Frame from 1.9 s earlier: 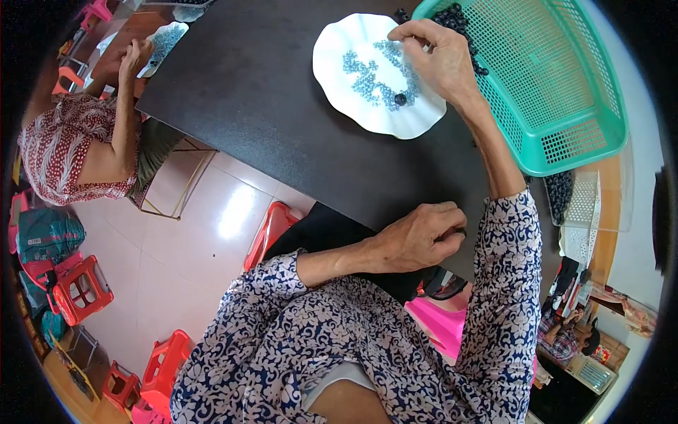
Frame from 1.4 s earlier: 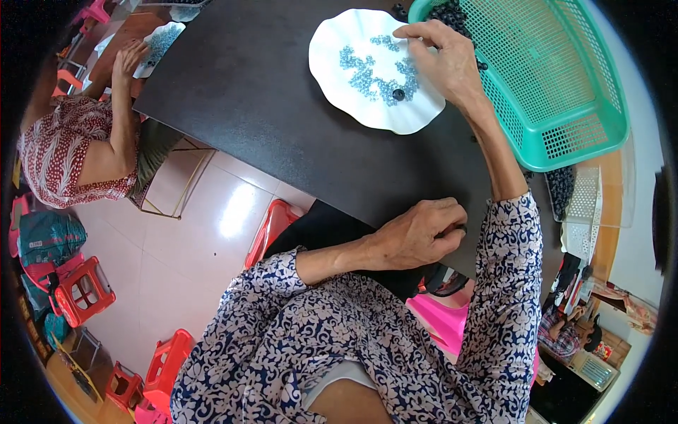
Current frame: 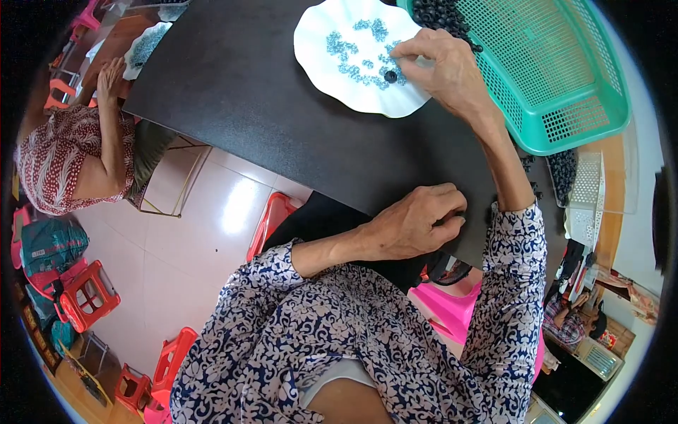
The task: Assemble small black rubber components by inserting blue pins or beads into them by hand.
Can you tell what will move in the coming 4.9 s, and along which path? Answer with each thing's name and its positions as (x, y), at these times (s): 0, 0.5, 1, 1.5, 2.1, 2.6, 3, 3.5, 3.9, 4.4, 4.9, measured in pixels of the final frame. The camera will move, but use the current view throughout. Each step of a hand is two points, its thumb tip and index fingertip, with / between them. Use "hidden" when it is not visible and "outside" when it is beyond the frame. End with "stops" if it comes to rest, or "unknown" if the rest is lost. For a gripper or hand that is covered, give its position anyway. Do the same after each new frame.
translucent blue pin: hidden hidden hidden hidden hidden hidden hidden (383, 62) (477, 113) (475, 146) (491, 140)
right hand: (410, 57)/(401, 50) (410, 54)/(398, 43) (402, 59)/(381, 61) (406, 59)/(385, 55) (388, 57)/(385, 49) (382, 67)/(379, 60) (385, 69)/(382, 62) (397, 67)/(397, 57) (486, 122)/(486, 113) (483, 157)/(488, 140) (491, 152)/(496, 139)

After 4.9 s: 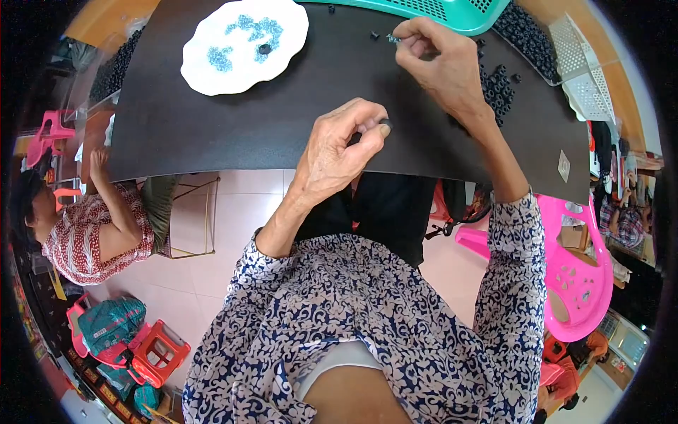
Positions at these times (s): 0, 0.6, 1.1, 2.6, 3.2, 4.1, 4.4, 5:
black rubber cap: (386, 124) (386, 123) (388, 123) (372, 93) (372, 93) (358, 92) (353, 88) (363, 90)
translucent blue pin: (392, 39) (393, 68) (391, 80) (381, 90) (381, 91) hidden hidden hidden
translucent blue pin: hidden (391, 59) (419, 25) stops
left hand: (384, 131)/(381, 124) (384, 131)/(382, 127) (386, 132)/(383, 125) (368, 98)/(370, 89) (368, 98)/(372, 90) (356, 95)/(362, 90) (349, 91)/(357, 86) (356, 92)/(369, 86)
right hand: (403, 51)/(400, 37) (404, 72)/(396, 49) (402, 80)/(402, 70) (391, 97)/(398, 92) (392, 98)/(398, 93) (375, 103)/(379, 95) (369, 105)/(370, 94) (386, 100)/(380, 87)

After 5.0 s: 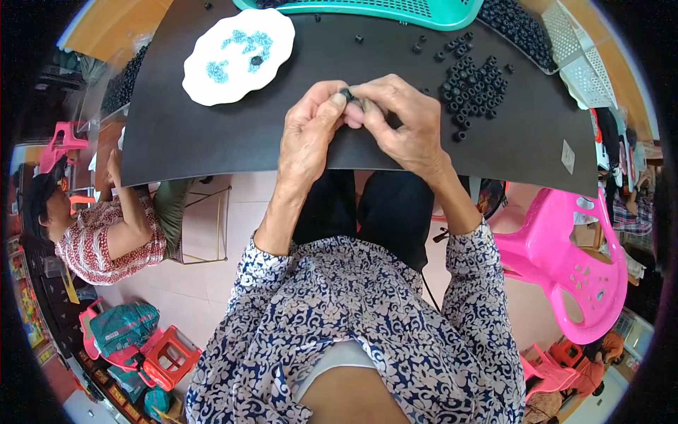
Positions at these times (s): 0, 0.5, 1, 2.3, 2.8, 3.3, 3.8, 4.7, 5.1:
black rubber cap: (345, 94) (345, 96) (334, 100) (351, 109) (345, 101) (352, 104) (355, 109) (360, 111) (366, 119)
small black insert: (359, 39) (359, 39) (354, 56) hidden (369, 99) (366, 104) (369, 109) (372, 113) hidden
left hand: (338, 97)/(352, 90) (344, 98)/(356, 97) (343, 100)/(357, 99) (347, 105)/(360, 98) (343, 99)/(356, 94) (353, 105)/(359, 99) (358, 113)/(363, 100) (358, 116)/(365, 101) (363, 120)/(371, 108)
right hand: (368, 102)/(359, 90) (380, 47)/(372, 29) (361, 62)/(360, 47) (368, 111)/(358, 95) (374, 107)/(374, 91) (368, 111)/(369, 97) (370, 118)/(371, 106) (370, 125)/(374, 113) (373, 130)/(379, 120)

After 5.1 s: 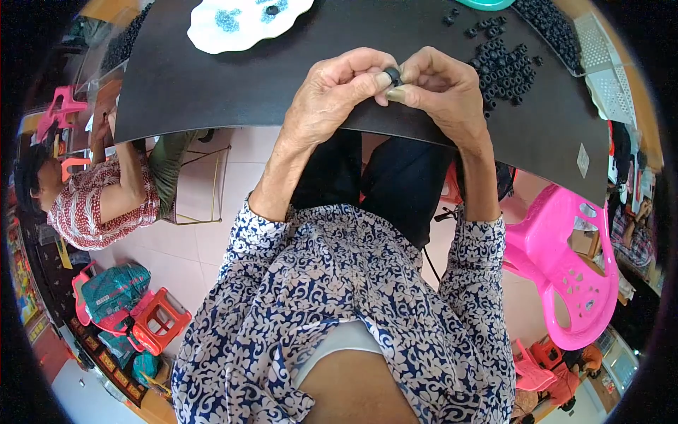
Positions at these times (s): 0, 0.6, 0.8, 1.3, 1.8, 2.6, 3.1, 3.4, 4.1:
black rubber cap: (392, 76) (394, 83) (393, 84) (394, 78) (389, 74) (449, 64) stops
left hand: (384, 79)/(394, 69) (388, 81)/(402, 82) (389, 82)/(400, 86) (386, 75)/(402, 82) (383, 73)/(396, 80) (377, 70)/(391, 76) (386, 79)/(399, 85) stops
right hand: (395, 91)/(403, 82) (391, 99)/(391, 70) (391, 99)/(390, 72) (394, 94)/(392, 70) (396, 79)/(388, 65) (460, 69)/(458, 56) (496, 13)/(493, 11) (463, 8)/(463, 5) (473, 28)/(474, 22)

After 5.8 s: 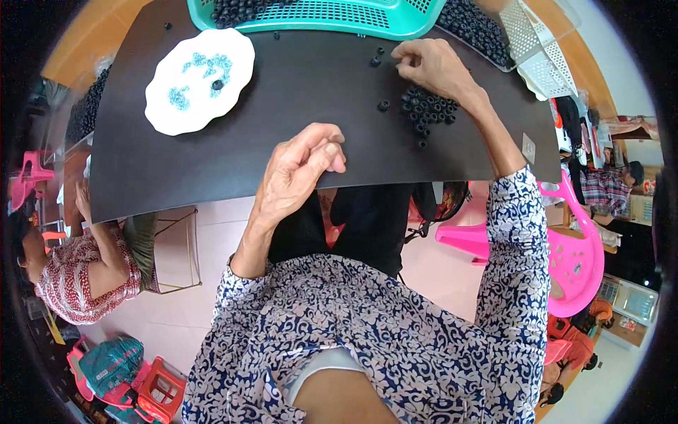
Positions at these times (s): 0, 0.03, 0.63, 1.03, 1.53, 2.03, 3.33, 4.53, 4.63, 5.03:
black rubber cap: (397, 63) (396, 65) (329, 114) (328, 118) (329, 131) (332, 135) (322, 118) (320, 129) (320, 128) (317, 125)
left hand: (332, 146)/(340, 142) (332, 147)/(340, 142) (325, 121)/(332, 118) (319, 118)/(333, 111) (325, 133)/(334, 129) (325, 138)/(337, 136) (314, 120)/(331, 119) (316, 131)/(328, 128) (316, 130)/(329, 128) (311, 127)/(324, 127)
right hand: (405, 60)/(403, 52) (404, 63)/(401, 54) (339, 123)/(329, 106) (340, 128)/(331, 105) (373, 37)/(370, 32) (360, 43)/(355, 35) (334, 116)/(328, 109) (353, 134)/(352, 129) (360, 150)/(360, 144) (407, 148)/(406, 138)

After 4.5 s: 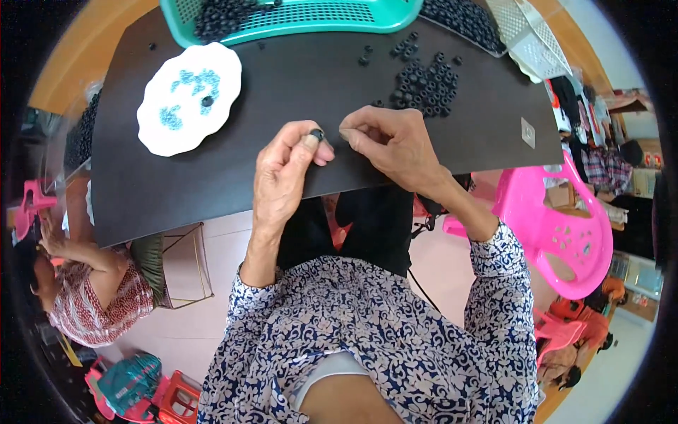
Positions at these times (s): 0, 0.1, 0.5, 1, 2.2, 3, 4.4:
black rubber cap: (317, 135) (317, 134) (313, 131) (315, 129) (324, 132) (322, 134) (330, 145)
small black insert: hidden hidden hidden hidden hidden (341, 133) (340, 149)
left hand: (312, 137)/(324, 133) (313, 136)/(325, 132) (307, 133)/(320, 132) (311, 131)/(322, 130) (321, 137)/(329, 130) (319, 136)/(329, 133) (329, 149)/(336, 141)
right hand: (350, 137)/(349, 131) (359, 152)/(358, 146) (406, 145)/(405, 135) (402, 91)/(400, 82) (311, 72)/(301, 59) (348, 140)/(343, 122) (342, 158)/(343, 144)

